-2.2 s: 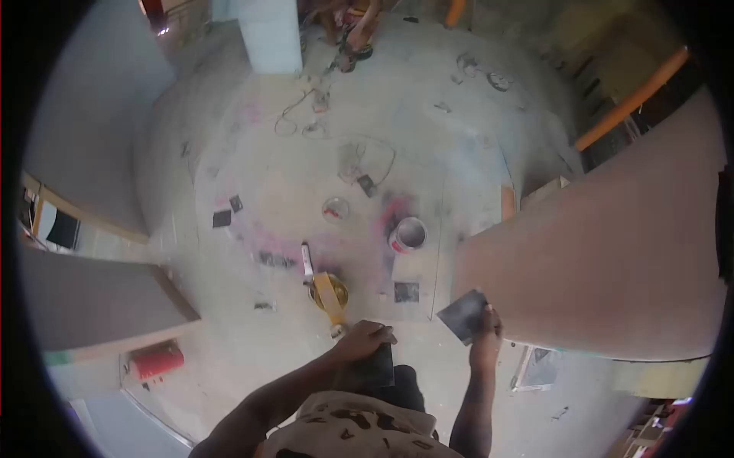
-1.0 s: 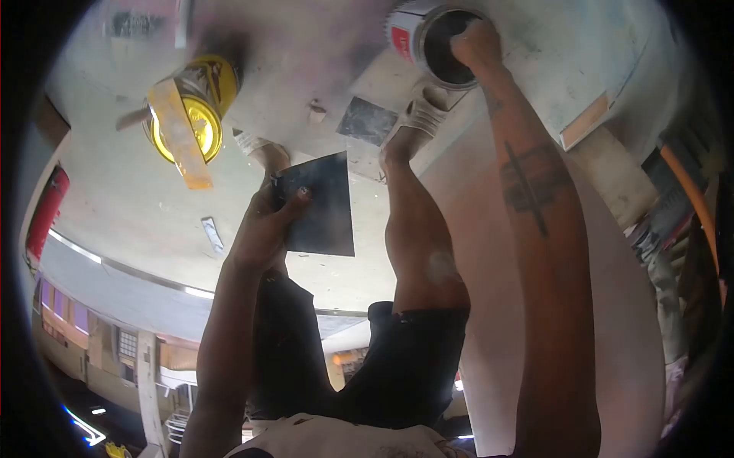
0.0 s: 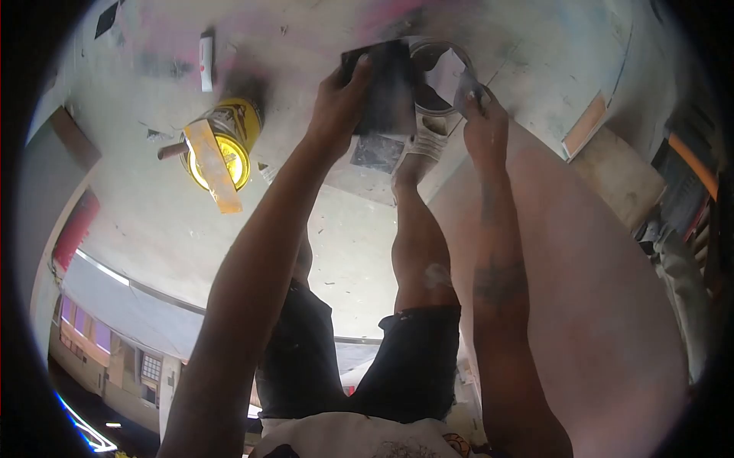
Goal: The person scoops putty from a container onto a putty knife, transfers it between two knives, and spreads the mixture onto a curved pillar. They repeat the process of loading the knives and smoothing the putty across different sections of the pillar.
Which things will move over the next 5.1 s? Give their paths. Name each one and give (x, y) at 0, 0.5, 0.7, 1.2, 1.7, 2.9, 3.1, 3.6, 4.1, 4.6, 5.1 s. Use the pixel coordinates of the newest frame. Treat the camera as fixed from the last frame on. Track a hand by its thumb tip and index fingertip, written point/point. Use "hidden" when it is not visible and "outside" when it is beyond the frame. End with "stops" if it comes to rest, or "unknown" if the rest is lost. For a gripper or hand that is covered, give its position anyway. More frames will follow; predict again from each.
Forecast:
large dark metal putty blade: (382, 88) (439, 73) (422, 88) (368, 127) (329, 152) (440, 94) (479, 131) (410, 271) (189, 253) (112, 263) (193, 191)
small dark metal putty blade: (453, 80) (537, 166) (487, 164) (403, 164) (440, 103) (551, 169) (569, 244) (454, 313) (242, 298) (303, 23) outside
left hand: (367, 60)/(376, 66) (428, 35)/(432, 49) (407, 45)/(433, 63) (343, 81)/(372, 84) (290, 112)/(322, 103) (437, 58)/(434, 63) (486, 73)/(479, 76) (383, 186)/(432, 172) (128, 202)/(172, 166) (73, 236)/(103, 194) (153, 169)/(194, 146)
right hand: (470, 93)/(467, 84) (545, 189)/(546, 143) (490, 204)/(492, 165) (397, 184)/(388, 188) (445, 132)/(439, 103) (549, 195)/(557, 153) (568, 264)/(582, 223) (395, 329)/(399, 366) (249, 321)/(219, 352) (326, 43)/(292, 20) outside

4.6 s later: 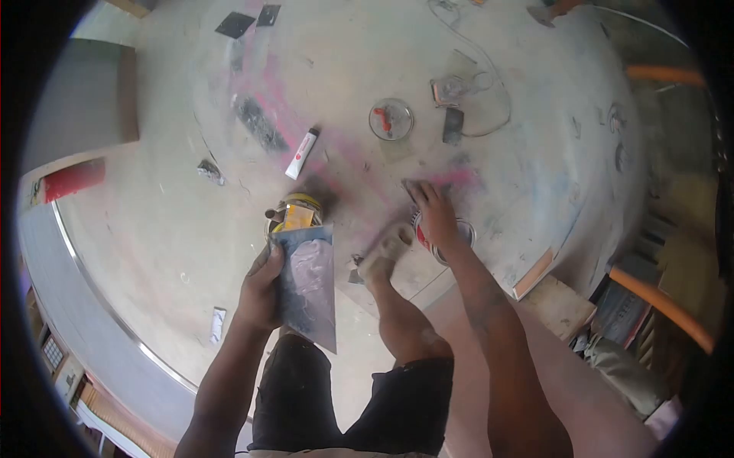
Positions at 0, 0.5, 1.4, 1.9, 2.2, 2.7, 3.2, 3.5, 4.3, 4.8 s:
large dark metal putty blade: (306, 284) (350, 267) (337, 260) (332, 256) (300, 248) hidden outside outside outside outside
small dark metal putty blade: (414, 192) (394, 135) (396, 132) (398, 140) (396, 166) outside outside outside outside outside
left hand: (272, 241)/(303, 231) (317, 235)/(337, 235) (304, 230)/(327, 227) (302, 227)/(323, 222) (258, 226)/(282, 215) unknown
right hand: (421, 211)/(410, 187) (398, 149)/(390, 131) (399, 146)/(390, 128) (396, 144)/(393, 134) (410, 169)/(398, 163) unknown

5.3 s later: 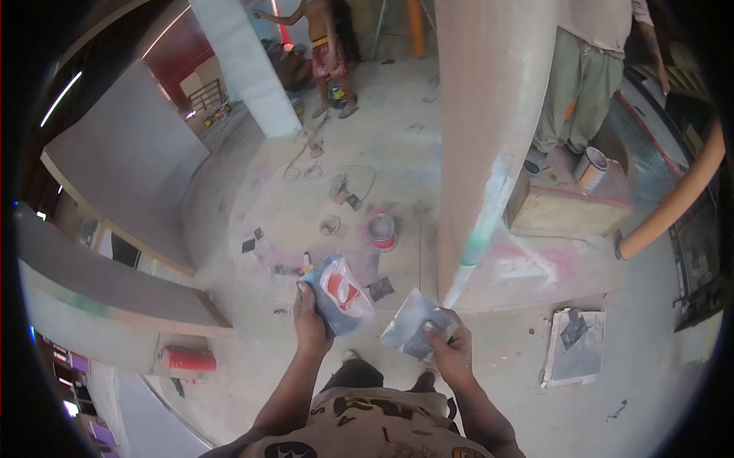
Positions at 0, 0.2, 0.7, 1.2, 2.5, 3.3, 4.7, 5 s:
large dark metal putty blade: (338, 295) (346, 287) (377, 316) (323, 321) (342, 310) (339, 326) (247, 337) (257, 344)
small dark metal putty blade: (415, 325) (409, 317) (389, 277) (371, 294) (378, 296) (389, 332) (258, 341) (296, 337)
left hand: (301, 284)/(319, 271) (307, 281)/(322, 270) (349, 308)/(362, 298) (297, 314)/(316, 303) (315, 322)/(340, 313) (311, 330)/(325, 311) (232, 321)/(250, 317) (241, 325)/(262, 322)
right hand: (426, 326)/(426, 314) (420, 314)/(420, 309) (399, 274)/(398, 271) (395, 306)/(362, 302) (378, 320)/(368, 295) (392, 328)/(395, 329) (273, 364)/(246, 351) (306, 355)/(283, 340)

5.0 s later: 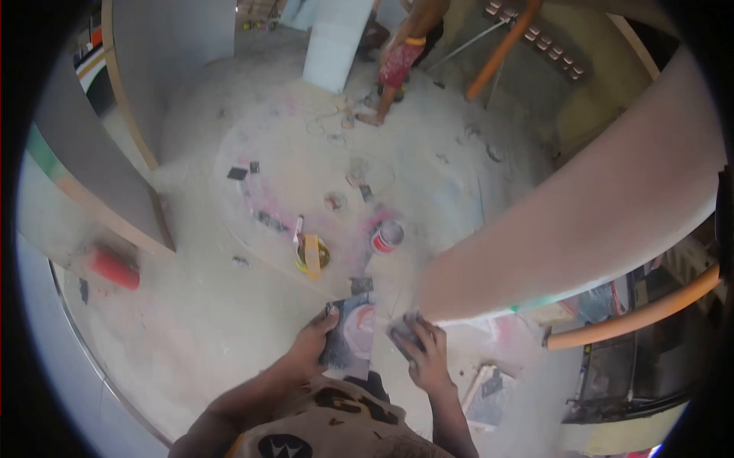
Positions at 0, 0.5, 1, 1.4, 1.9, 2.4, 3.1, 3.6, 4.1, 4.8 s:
large dark metal putty blade: (350, 335) (379, 308) (419, 348) (402, 332) (379, 321) (400, 335) (408, 321) (397, 337) (374, 329) (390, 324)
small dark metal putty blade: (406, 337) (461, 338) (457, 327) (435, 336) (433, 337) (425, 337) (435, 336) (431, 342) (423, 345) (453, 326)
left hand: (338, 309)/(357, 309) (357, 288)/(367, 281) (409, 333)/(409, 327) (391, 310)/(402, 311) (364, 302)/(374, 297) (391, 311)/(405, 308) (397, 315)/(395, 303) (386, 314)/(398, 313) (358, 311)/(369, 305) (376, 306)/(390, 301)
right hand: (405, 356)/(393, 338) (452, 352)/(463, 332) (464, 330)/(458, 330) (434, 361)/(423, 351) (453, 353)/(419, 346) (420, 357)/(413, 348) (443, 336)/(441, 338) (433, 365)/(420, 357) (441, 363)/(409, 357) (435, 348)/(439, 328)

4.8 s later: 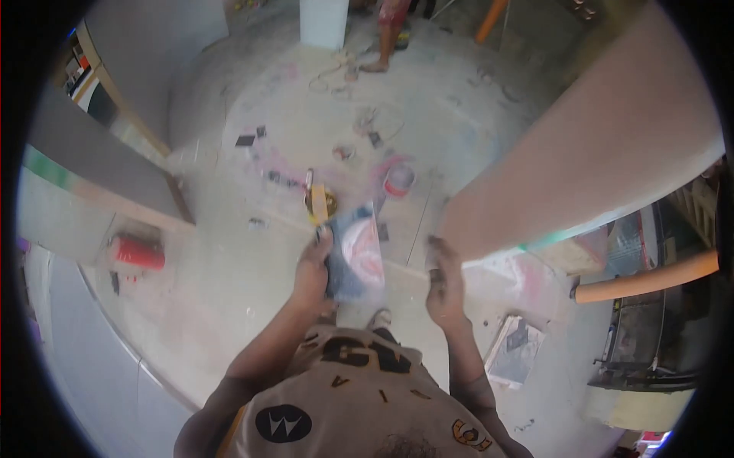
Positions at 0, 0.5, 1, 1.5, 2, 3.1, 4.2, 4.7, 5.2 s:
large dark metal putty blade: (354, 253) (385, 277) (369, 269) (356, 256) (376, 266) (387, 270) (375, 269) (384, 273) (392, 248)
small dark metal putty blade: (435, 258) (421, 262) (416, 272) (410, 267) (427, 262) (430, 267) (418, 272) (436, 256) (426, 278)
left hand: (334, 231)/(357, 229) (374, 256)/(384, 244) (352, 241)/(370, 242) (344, 237)/(355, 229) (367, 246)/(383, 248) (379, 257)/(392, 248) (360, 244)/(377, 240) (368, 244)/(385, 240) (371, 241)/(383, 235)
right hand: (417, 284)/(416, 259) (429, 261)/(426, 259) (426, 294)/(402, 280) (423, 294)/(386, 281) (419, 288)/(414, 277) (445, 266)/(439, 264) (424, 298)/(400, 278) (441, 282)/(430, 254) (435, 277)/(430, 276)

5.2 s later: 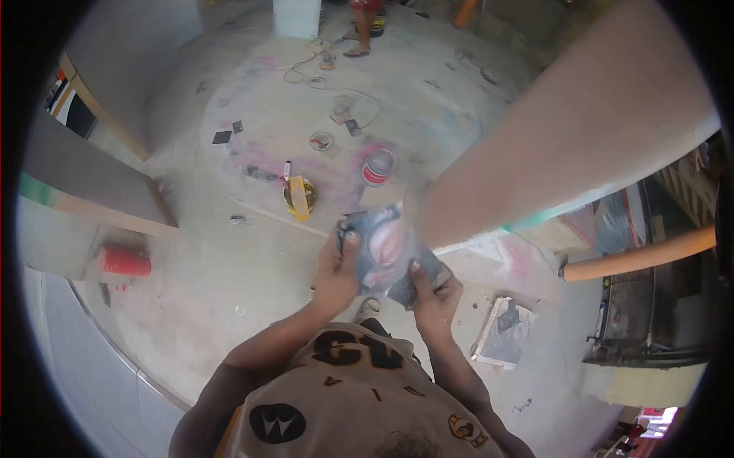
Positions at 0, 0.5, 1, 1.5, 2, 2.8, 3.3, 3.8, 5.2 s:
large dark metal putty blade: (369, 238) (363, 265) (340, 252) (345, 253) (358, 257) (387, 287) (351, 259) (344, 256) (384, 281)
small dark metal putty blade: (407, 267) (397, 273) (396, 267) (380, 252) (403, 244) (434, 248) (414, 258) (397, 269) (436, 236)
left hand: (346, 232)/(359, 224) (345, 233)/(365, 234) (322, 231)/(332, 227) (329, 225)/(353, 224) (344, 231)/(366, 229) (368, 257)/(374, 243) (331, 235)/(347, 226) (323, 231)/(339, 225) (366, 262)/(372, 252)
right hand: (416, 265)/(412, 265) (406, 295)/(382, 287) (415, 289)/(373, 278) (390, 278)/(364, 260) (402, 268)/(393, 252) (444, 255)/(441, 241) (428, 280)/(395, 263) (415, 291)/(377, 274) (445, 245)/(439, 237)

